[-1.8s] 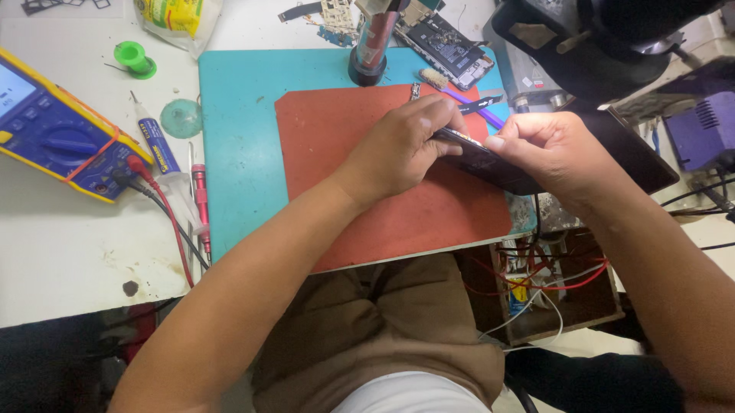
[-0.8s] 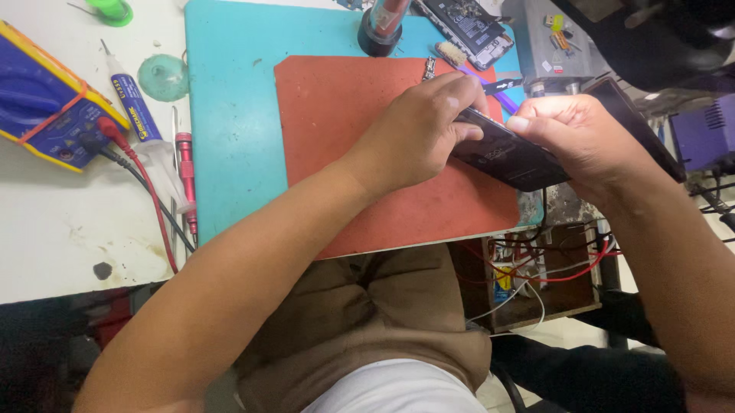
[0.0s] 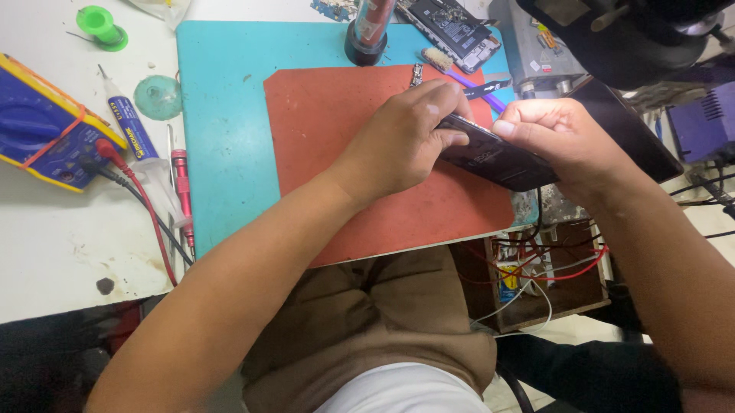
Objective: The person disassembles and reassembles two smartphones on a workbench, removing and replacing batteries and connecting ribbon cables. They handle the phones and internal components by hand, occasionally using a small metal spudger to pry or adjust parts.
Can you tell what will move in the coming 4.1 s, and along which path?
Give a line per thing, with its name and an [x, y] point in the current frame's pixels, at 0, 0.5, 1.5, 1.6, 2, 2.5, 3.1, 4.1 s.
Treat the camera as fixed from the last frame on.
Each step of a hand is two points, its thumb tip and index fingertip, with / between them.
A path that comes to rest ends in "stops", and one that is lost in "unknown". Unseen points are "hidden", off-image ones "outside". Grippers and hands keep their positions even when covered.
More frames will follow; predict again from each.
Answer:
black smartphone with back cover removed: [491, 155] [494, 156] [492, 159] [493, 156] [491, 159] [491, 159] [488, 152] [478, 180]
left hand: [459, 138]/[456, 118] [457, 140]/[455, 123] [458, 141]/[455, 121] [457, 141]/[452, 120] [458, 143]/[452, 122] [456, 145]/[452, 124] [450, 138]/[450, 121] [446, 222]/[472, 139]
right hand: [504, 130]/[509, 147] [504, 131]/[505, 150] [499, 136]/[507, 152] [498, 133]/[506, 150] [500, 133]/[504, 150] [499, 135]/[504, 152] [495, 129]/[505, 149] [502, 202]/[505, 179]

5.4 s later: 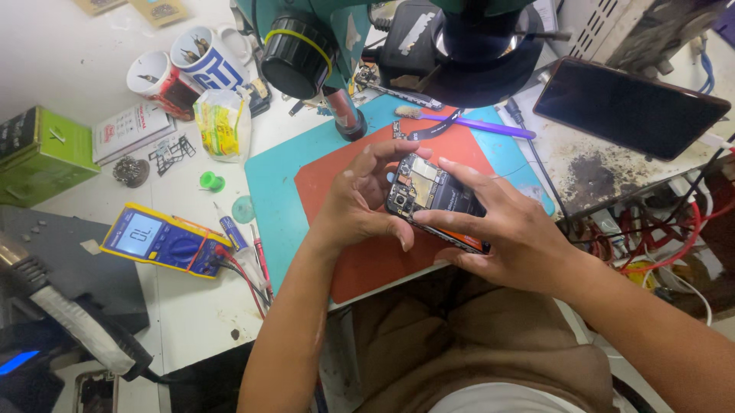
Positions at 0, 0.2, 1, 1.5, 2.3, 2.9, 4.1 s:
black smartphone with back cover removed: [443, 204] [445, 204] [452, 201] [450, 206] [446, 213] [419, 200] [435, 197]
left hand: [413, 242]/[413, 145] [414, 242]/[414, 145] [430, 243]/[419, 188] [411, 191]/[421, 177] [421, 186]/[414, 185] [402, 195]/[398, 184] [415, 186]/[416, 175]
right hand: [444, 260]/[418, 218] [448, 262]/[420, 220] [473, 245]/[427, 213] [467, 245]/[421, 229] [452, 251]/[408, 236] [427, 235]/[388, 226] [449, 234]/[409, 226]

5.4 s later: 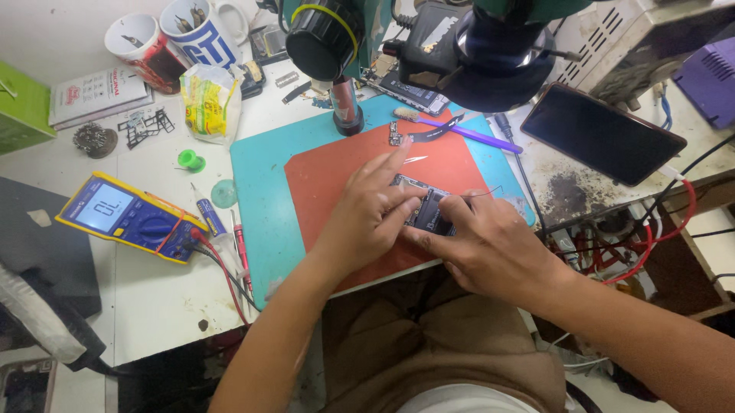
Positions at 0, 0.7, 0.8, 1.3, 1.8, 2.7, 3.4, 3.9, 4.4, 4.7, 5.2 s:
black smartphone with back cover removed: [430, 210] [437, 210] [437, 211] [437, 211] [432, 212] [432, 218] [431, 216] [446, 196] [451, 183] [441, 192] [453, 194]
left hand: [412, 203]/[421, 192] [426, 234]/[423, 201] [421, 229]/[423, 199] [395, 214]/[408, 189] [391, 219]/[421, 198] [394, 228]/[416, 198] [391, 221]/[413, 195] [411, 214]/[390, 139] [429, 158]/[425, 117] [422, 169]/[421, 130] [422, 172]/[429, 165]
right hand: [447, 250]/[401, 233] [445, 247]/[421, 234] [445, 251]/[419, 233] [450, 251]/[405, 235] [451, 253]/[411, 237] [453, 256]/[404, 239] [454, 254]/[403, 237] [476, 232]/[434, 170] [469, 213]/[423, 145] [458, 218]/[418, 158] [460, 204]/[415, 167]

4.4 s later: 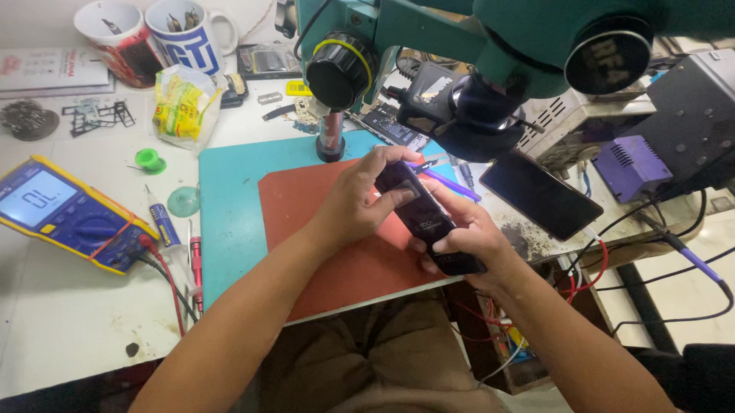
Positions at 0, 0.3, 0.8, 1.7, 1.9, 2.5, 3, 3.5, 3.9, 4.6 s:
black smartphone with back cover removed: [428, 218] [420, 225] [429, 228] [377, 214] [388, 218] [444, 223] [446, 226] [442, 226] [443, 225] [436, 232]
left hand: [410, 194]/[412, 157] [406, 202]/[411, 168] [403, 205]/[413, 200] [355, 185]/[353, 175] [358, 194]/[362, 186] [427, 206]/[433, 199] [429, 210]/[437, 207] [427, 211]/[427, 208] [426, 210]/[428, 210] [417, 201]/[425, 199]
right hand: [445, 246]/[407, 182] [433, 250]/[398, 193] [434, 238]/[395, 200] [399, 231]/[370, 183] [408, 236]/[374, 182] [450, 240]/[409, 187] [452, 241]/[413, 190] [451, 244]/[411, 190] [449, 244]/[410, 190] [442, 239]/[404, 209]

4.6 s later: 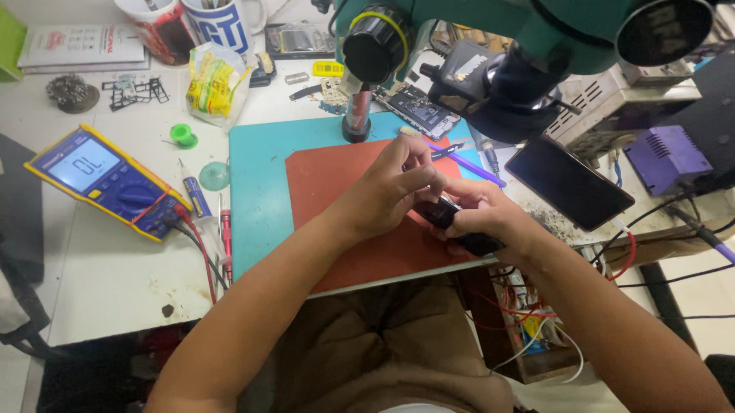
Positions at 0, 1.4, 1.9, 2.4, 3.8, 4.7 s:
black smartphone with back cover removed: [450, 220] [441, 221] [441, 221] [439, 221] [433, 223] [432, 225]
left hand: [432, 189]/[442, 187] [427, 188]/[425, 184] [428, 188]/[424, 184] [427, 190]/[423, 182] [426, 181]/[422, 178] [429, 192]/[417, 187]
right hand: [456, 227]/[418, 197] [443, 227]/[404, 196] [444, 227]/[409, 200] [437, 227]/[408, 202] stops

